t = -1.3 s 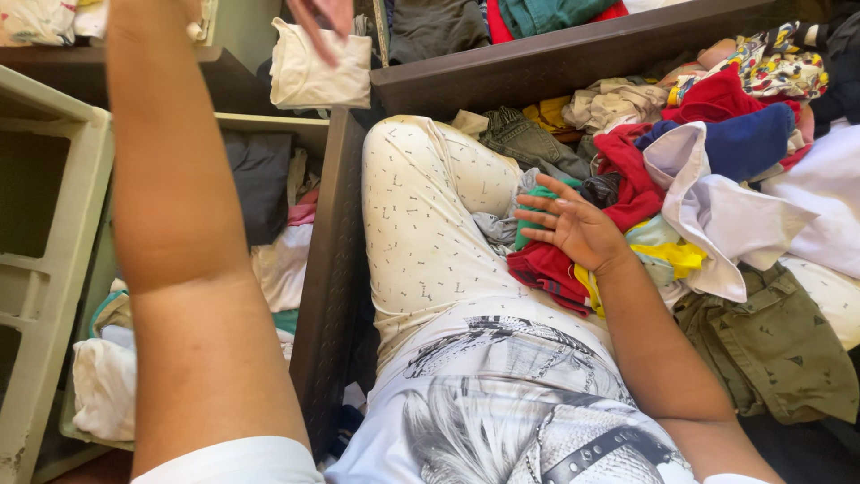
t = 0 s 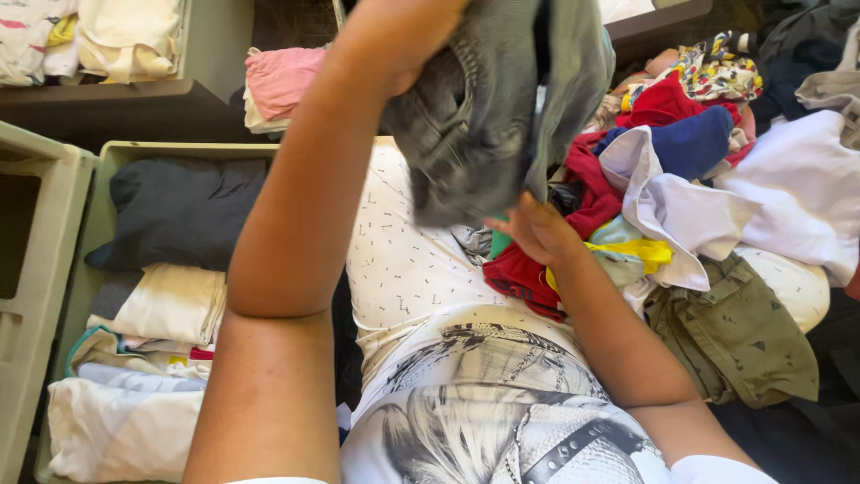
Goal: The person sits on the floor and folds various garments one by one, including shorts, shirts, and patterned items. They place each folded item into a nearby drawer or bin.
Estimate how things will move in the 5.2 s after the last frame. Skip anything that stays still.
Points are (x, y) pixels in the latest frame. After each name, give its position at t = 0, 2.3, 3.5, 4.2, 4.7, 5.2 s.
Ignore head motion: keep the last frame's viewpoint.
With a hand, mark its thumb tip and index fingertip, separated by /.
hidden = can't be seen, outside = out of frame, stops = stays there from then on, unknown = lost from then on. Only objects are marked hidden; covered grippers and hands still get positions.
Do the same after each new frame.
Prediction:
grey-blue denim shorts: (494, 108) (399, 111) (312, 223) (346, 200) (337, 193) (230, 46)
left hand: (459, 0)/(454, 8) (245, 121)/(278, 99) (286, 184)/(331, 175) (394, 182)/(365, 145) (351, 169)/(346, 156) (158, 32)/outside
right hand: (530, 197)/(504, 174) (607, 161)/(602, 146) (418, 198)/(395, 187) (414, 210)/(415, 165) (456, 170)/(469, 135) (474, 167)/(480, 141)

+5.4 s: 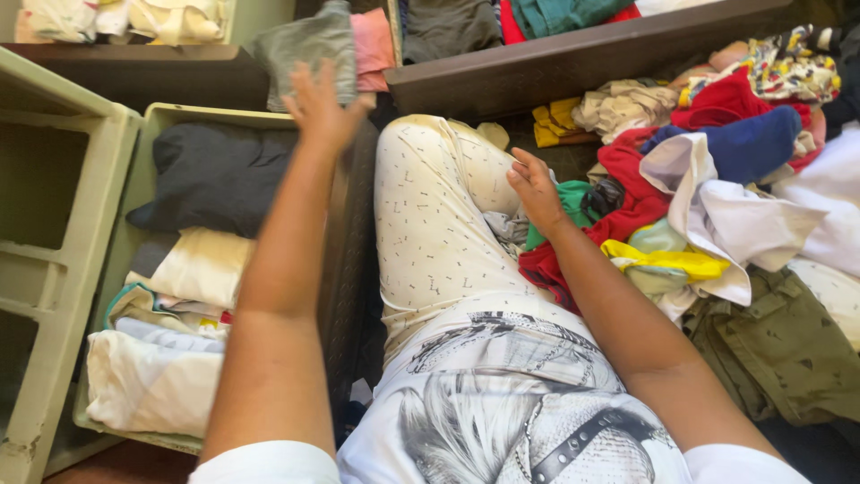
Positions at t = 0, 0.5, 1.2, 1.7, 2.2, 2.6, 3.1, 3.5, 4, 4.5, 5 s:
grey-blue denim shorts: (309, 56) (287, 83) stops
red shirt: (621, 208) (608, 223) (557, 169) (481, 90) hidden (534, 233) hidden hidden hidden (484, 147) (379, 213)
left hand: (367, 105)/(322, 57) (483, 214)/(478, 189) (546, 219)/(538, 168) outside (393, 175)/(502, 185) (432, 176)/(475, 185) (549, 225)/(555, 118) (455, 15)/outside (584, 70)/(584, 5) outside (240, 221)/(215, 209)
right hand: (510, 172)/(514, 149) (604, 193)/(653, 143) (632, 144)/(600, 108) outside outside (770, 84)/(702, 59) (511, 179)/(500, 99) (520, 185)/(516, 126) (526, 188)/(513, 161) (608, 136)/(600, 106) (465, 280)/(450, 268)

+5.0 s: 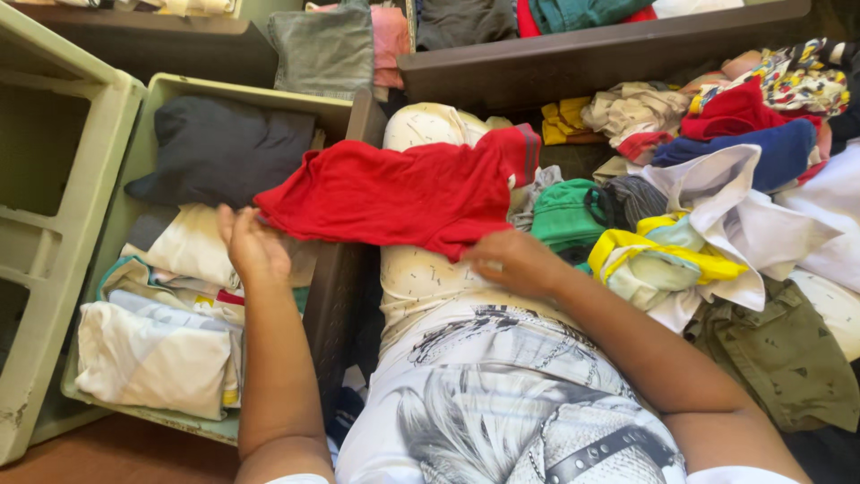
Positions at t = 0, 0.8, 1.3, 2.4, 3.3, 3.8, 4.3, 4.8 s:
red shirt: (403, 192) (407, 195) (402, 182) (430, 164) (433, 165) (433, 155) (447, 158) (420, 140)
left hand: (249, 200)/(224, 187) (335, 170)/(347, 176) (285, 137)/(274, 135) (466, 241)/(481, 214) (461, 215)/(464, 182) (473, 183)/(464, 158) (507, 199)/(502, 164) (443, 186)/(457, 186)
right hand: (474, 271)/(461, 257) (500, 172)/(509, 133) (511, 174)/(523, 156) (515, 237)/(496, 215) (508, 218)/(499, 190) (520, 169)/(541, 154) (599, 154)/(586, 140) (518, 197)/(501, 168)

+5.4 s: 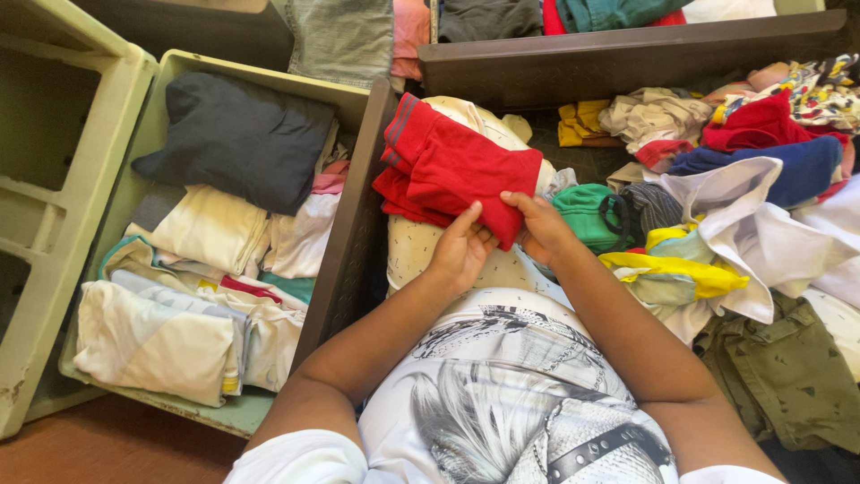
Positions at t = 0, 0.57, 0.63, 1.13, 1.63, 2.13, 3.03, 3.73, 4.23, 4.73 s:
red shirt: (457, 168) (542, 140) (493, 162) (458, 170) (408, 99) (363, 36) stops
dark striped shorts: (648, 208) (648, 208) (648, 208) (648, 208) (648, 208) (648, 208) (661, 189) (521, 187) (454, 117) (439, 159)
left hand: (475, 206)/(490, 203) (386, 154)/(463, 147) (383, 158)/(453, 153) (418, 151)/(443, 147) unknown
right hand: (507, 194)/(495, 191) (480, 195)/(479, 172) (451, 223)/(445, 202) (535, 181)/(527, 161) (564, 168)/(544, 163) (556, 176)/(546, 163) (733, 156)/(721, 139) (591, 154)/(570, 149) (517, 159)/(522, 162) (569, 237)/(571, 185)

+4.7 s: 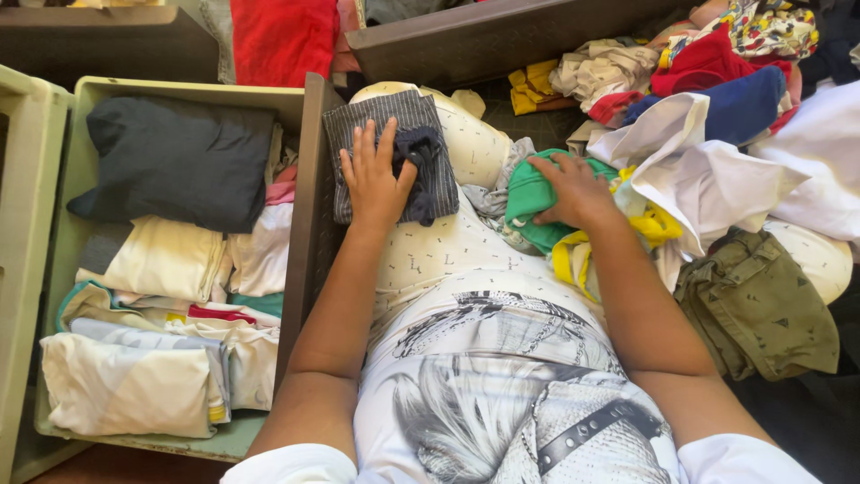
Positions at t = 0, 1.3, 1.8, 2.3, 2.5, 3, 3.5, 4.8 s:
dark striped shorts: (392, 156) (339, 166) stops
green shorts: (544, 199) (543, 130) (496, 211) (386, 208) (381, 204) (368, 193) (163, 194) (279, 221)
pale garment with yellow trim: (632, 226) (632, 226) (632, 226) (632, 226) (632, 226) (632, 226) (632, 226) (570, 226)
left hand: (412, 166)/(391, 123) (470, 149)/(470, 97) (470, 180)/(424, 40) (380, 270)/(378, 245) (371, 261)/(354, 223) (380, 213)/(411, 198) (157, 217)/(170, 187) (304, 251)/(261, 204)
right hand: (537, 216)/(532, 163) (626, 129)/(629, 99) (599, 123)/(614, 58) (505, 263)/(485, 240) (477, 224)/(468, 185) (458, 188)/(448, 160) (499, 183)/(482, 167) (562, 184)/(577, 163)

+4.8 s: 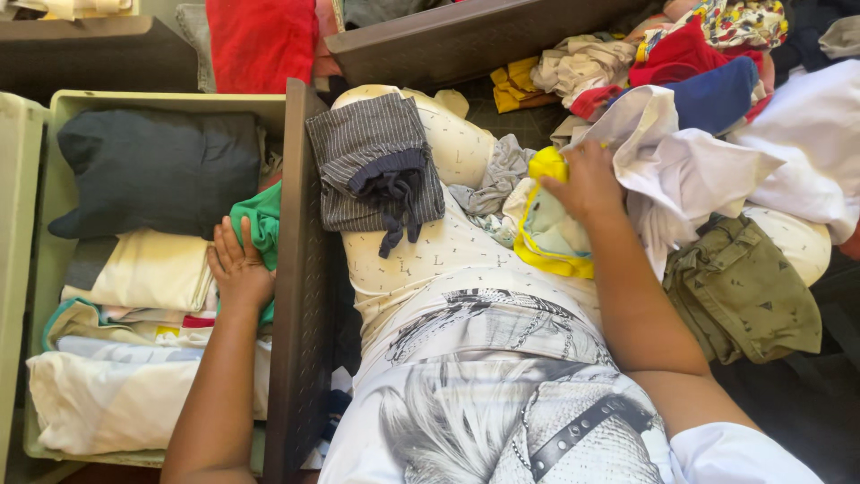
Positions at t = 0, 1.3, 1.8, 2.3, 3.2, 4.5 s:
green shorts: (261, 231) (237, 274) stops
pale garment with yellow trim: (554, 218) (482, 146) (453, 205) (448, 206) (384, 152) (328, 185)
left hand: (289, 259)/(241, 215) (381, 153)/(441, 140) (391, 193)/(419, 181) (373, 213)/(398, 212) (301, 222)/(281, 200) (414, 258)/(396, 231)
right hand: (543, 176)/(556, 153) (658, 72)/(588, 61) (544, 156)/(539, 148) (541, 166)/(539, 165) (501, 186)/(496, 161) (392, 230)/(376, 205)

